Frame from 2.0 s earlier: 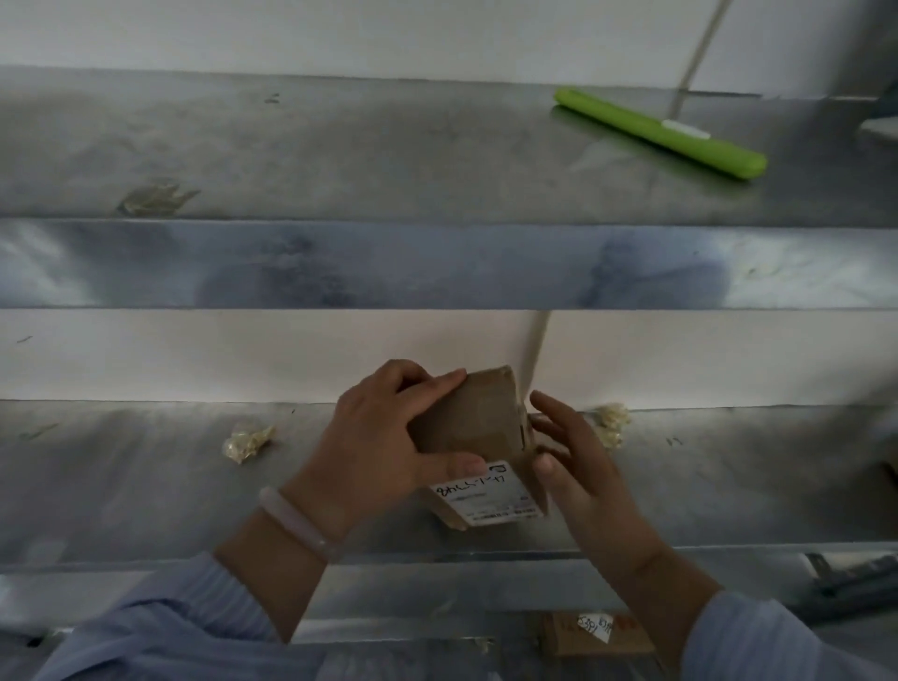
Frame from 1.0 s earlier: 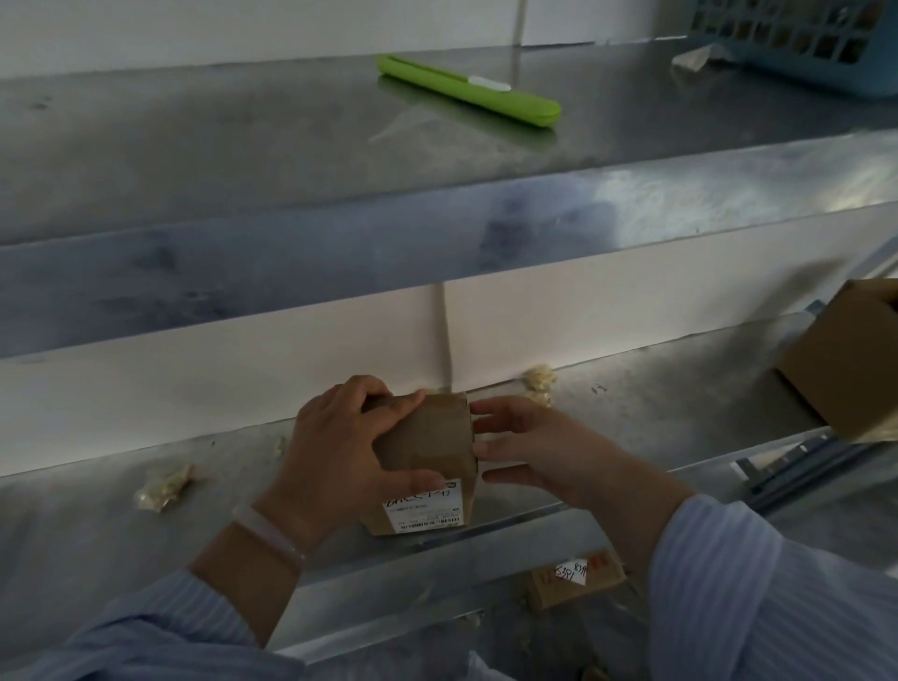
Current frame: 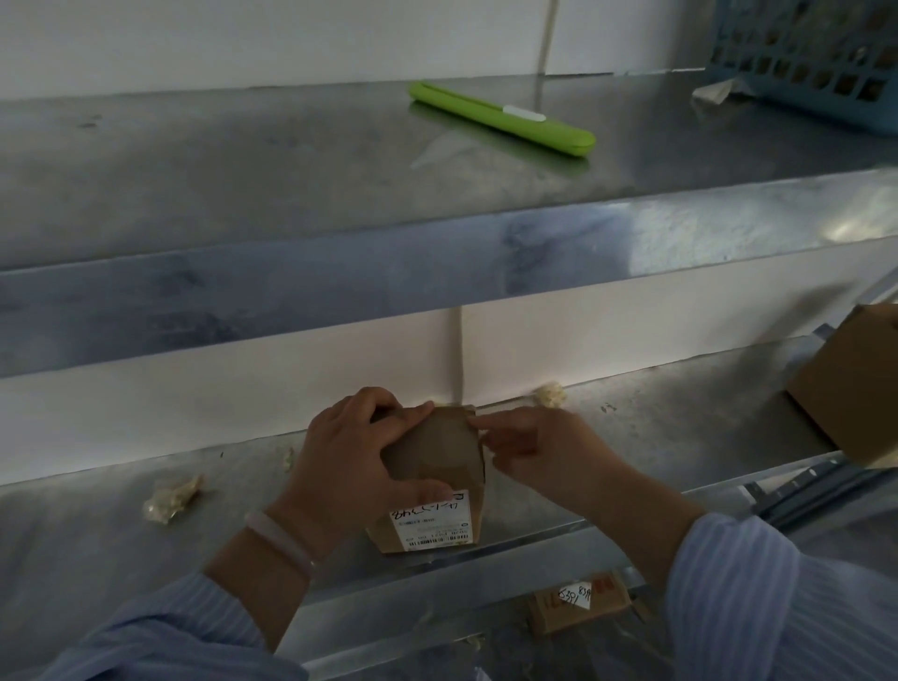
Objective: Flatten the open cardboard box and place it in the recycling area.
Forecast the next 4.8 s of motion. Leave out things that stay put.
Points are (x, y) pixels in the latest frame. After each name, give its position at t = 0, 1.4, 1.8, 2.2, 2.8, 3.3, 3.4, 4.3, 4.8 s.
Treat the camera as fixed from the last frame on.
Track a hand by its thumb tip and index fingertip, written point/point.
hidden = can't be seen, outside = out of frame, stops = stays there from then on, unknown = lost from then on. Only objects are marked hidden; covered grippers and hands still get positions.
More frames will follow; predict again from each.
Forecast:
small cardboard box with white shipping label: (435, 475) (427, 472) (429, 500) (435, 501) (429, 499) (408, 493) (419, 495) (421, 477) (423, 511)
left hand: (449, 489)/(429, 400) (358, 487)/(360, 440) (402, 508)/(394, 443) (378, 502)/(389, 448) (408, 542)/(375, 444) (468, 522)/(446, 412) (449, 514)/(435, 405) (390, 508)/(380, 454) (428, 539)/(414, 417)
right hand: (493, 459)/(468, 423) (435, 464)/(424, 418) (430, 512)/(422, 448) (428, 529)/(421, 462) (431, 520)/(424, 456) (426, 534)/(447, 417) (444, 522)/(452, 434) (431, 513)/(446, 428) (454, 473)/(440, 425)

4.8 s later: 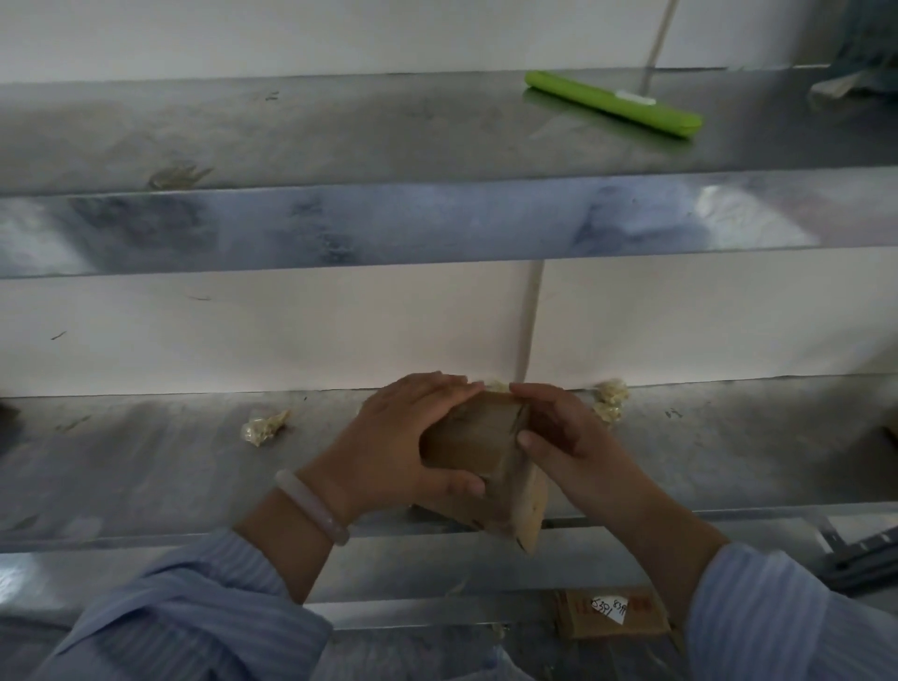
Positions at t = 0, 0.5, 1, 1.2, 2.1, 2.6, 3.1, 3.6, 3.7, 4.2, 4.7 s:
small cardboard box with white shipping label: (484, 461) (499, 435) (459, 438) (465, 469) (472, 468) (469, 466) (474, 423) (466, 431) (459, 435) (461, 429) (468, 429)
left hand: (487, 483)/(485, 377) (447, 465)/(416, 352) (485, 480)/(460, 364) (496, 505)/(479, 392) (498, 496)/(481, 394) (497, 492)/(480, 390) (452, 467)/(412, 358) (441, 497)/(403, 408) (441, 469)/(403, 395) (436, 450)/(408, 381) (428, 417)/(431, 389)
right hand: (515, 434)/(507, 389) (534, 478)/(544, 390) (479, 422)/(481, 362) (491, 452)/(487, 402) (507, 449)/(496, 424) (509, 441)/(496, 418) (526, 417)/(515, 419) (489, 450)/(500, 364) (477, 458)/(479, 375) (484, 454)/(490, 377) (475, 466)/(481, 403)

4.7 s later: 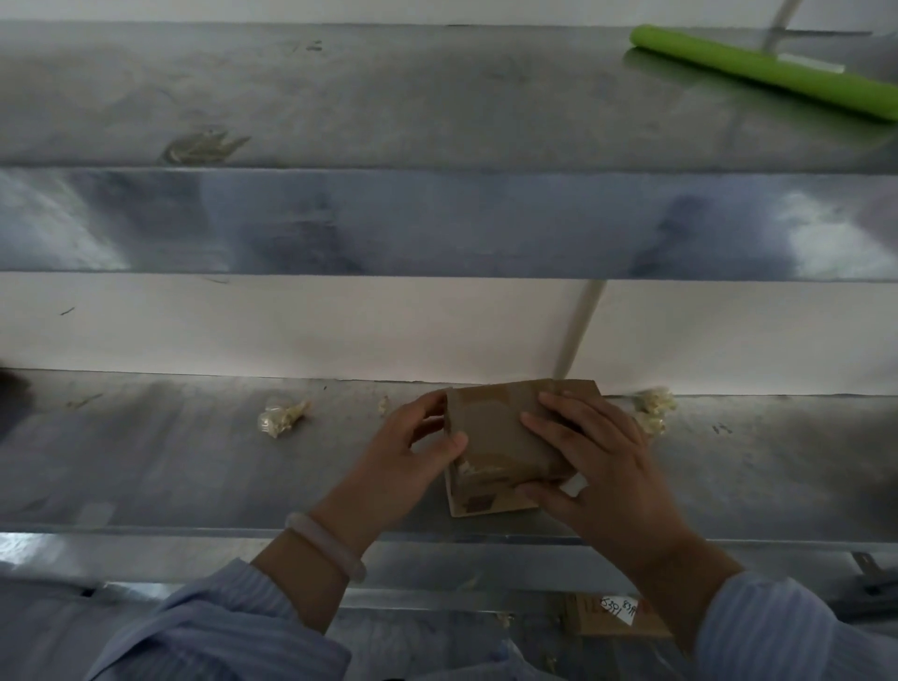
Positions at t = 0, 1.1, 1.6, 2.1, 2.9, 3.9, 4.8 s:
left hand: (467, 426)/(471, 394) (462, 441)/(450, 438) (449, 443)/(438, 453) (470, 450)/(445, 435) (458, 458)/(436, 465) (426, 468)/(425, 469) (456, 462)/(461, 429)
right hand: (516, 483)/(525, 413) (487, 481)/(497, 413) (481, 484)/(488, 418) (486, 484)/(494, 419) (481, 491)/(487, 427) (483, 486)/(488, 429) (487, 494)/(489, 434)

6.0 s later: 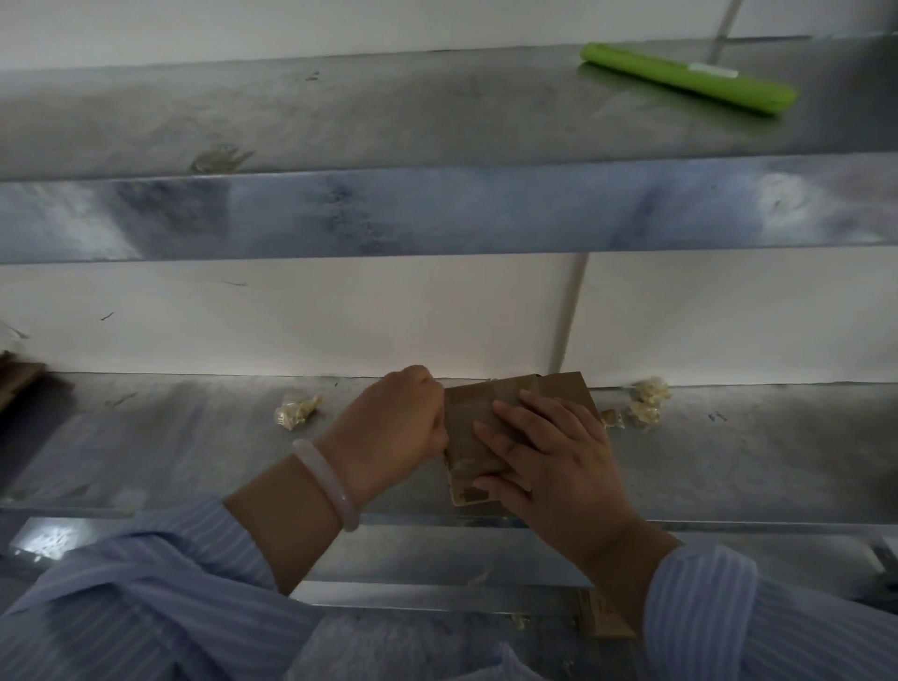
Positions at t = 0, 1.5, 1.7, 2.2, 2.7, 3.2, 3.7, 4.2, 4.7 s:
small cardboard box with white shipping label: (511, 435) (507, 428) (506, 429) (506, 428) (498, 426) (545, 449) (565, 457) (568, 472) (572, 472)
strip of packing tape: hidden hidden hidden (443, 431) (458, 385) (539, 397) (567, 410) (601, 433) (609, 431)
left hand: (445, 420)/(436, 421) (448, 410)/(455, 400) (444, 409)/(444, 406) (426, 414)/(436, 423) (452, 380)/(459, 387) (531, 392)/(529, 403) (561, 405)/(564, 411) (596, 433)/(597, 445) (607, 426)/(607, 435)
right hand: (479, 467)/(484, 421) (474, 458)/(477, 414) (473, 458)/(478, 416) (477, 456)/(483, 411) (493, 451)/(523, 377) (532, 467)/(558, 388) (559, 476)/(588, 407) (595, 465)/(597, 430) (604, 476)/(618, 454)

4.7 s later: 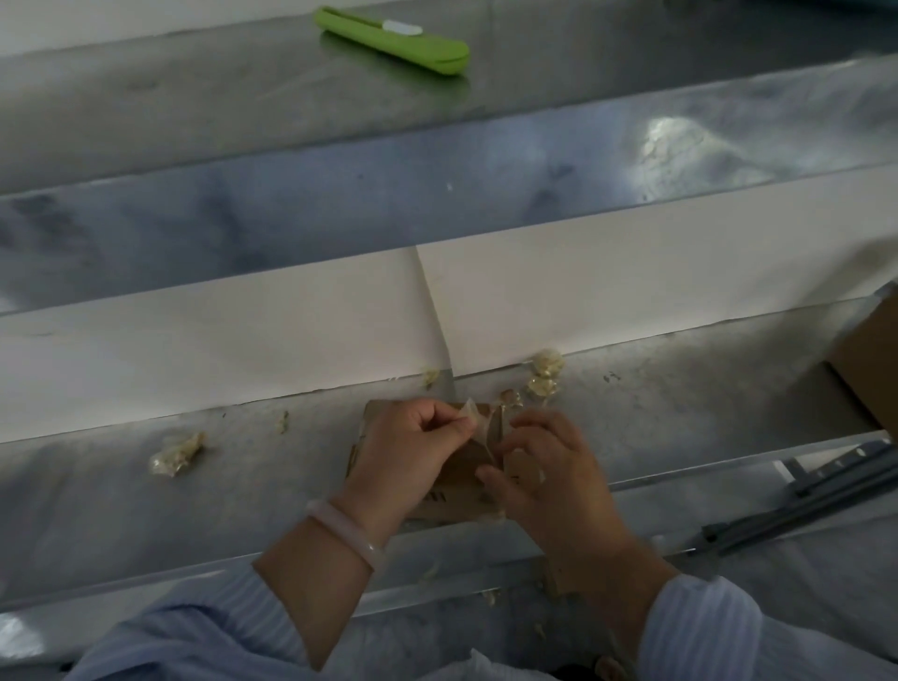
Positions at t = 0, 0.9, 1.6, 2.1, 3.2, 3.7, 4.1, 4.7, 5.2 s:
small cardboard box with white shipping label: (452, 470) (443, 460) (452, 487) (434, 480) (412, 480) stops
strip of packing tape: (478, 423) (473, 405) (457, 413) (421, 381) (340, 443) (359, 450) (353, 462) (356, 471) (355, 479)
left hand: (476, 417)/(477, 427) (468, 457)/(458, 381) (455, 404)/(453, 407) (401, 377)/(406, 355) (327, 432)/(320, 433) (381, 455)/(359, 422) (346, 455)/(336, 460) (341, 469)/(359, 458) (345, 474)/(343, 474)
right hand: (479, 470)/(494, 443) (474, 404)/(475, 418) (458, 420)/(479, 388) (451, 487)/(490, 396) (422, 508)/(423, 432) stops

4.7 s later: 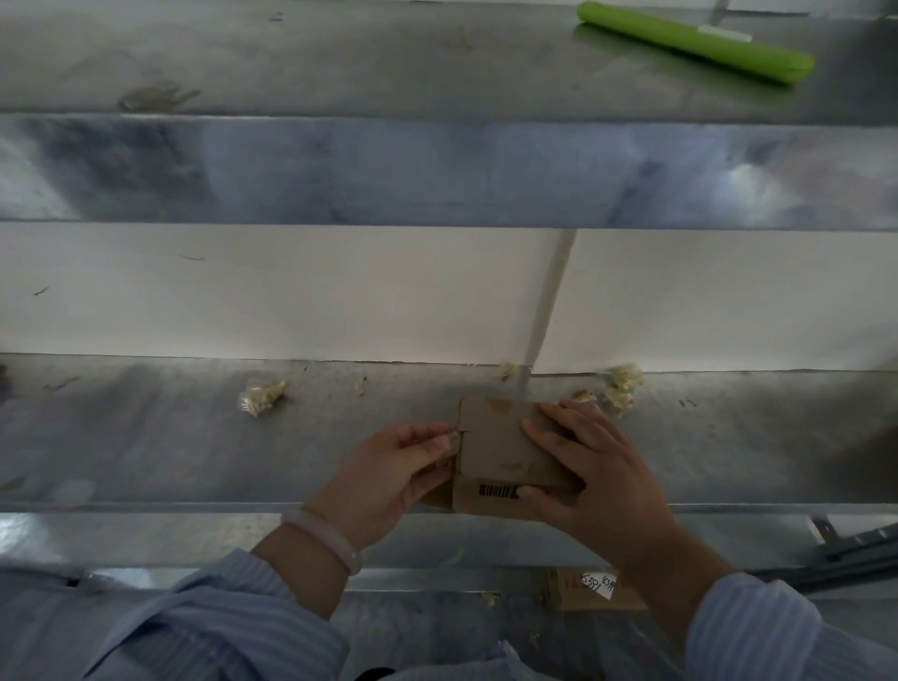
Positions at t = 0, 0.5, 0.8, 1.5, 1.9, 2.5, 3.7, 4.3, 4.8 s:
small cardboard box with white shipping label: (505, 458) (505, 458) (505, 458) (504, 456) (497, 451) (515, 411) (494, 447) (481, 462) (455, 482)
strip of packing tape: (453, 442) (443, 451) (444, 457) (351, 405) (325, 407) stops
left hand: (445, 437)/(460, 430) (437, 444)/(437, 443) (442, 450)/(450, 437) (348, 403)/(355, 391) (426, 403)/(438, 393) (440, 398)/(468, 432) (403, 500)/(453, 446) (467, 486)/(449, 422) (454, 492)/(424, 436)
right hand: (521, 487)/(525, 420) (519, 488)/(525, 422) (520, 487)/(525, 421) (528, 484)/(526, 417) (527, 476)/(520, 427) (585, 420)/(578, 444) (593, 460)/(564, 440) (526, 475)/(542, 430) (479, 487)/(495, 430)

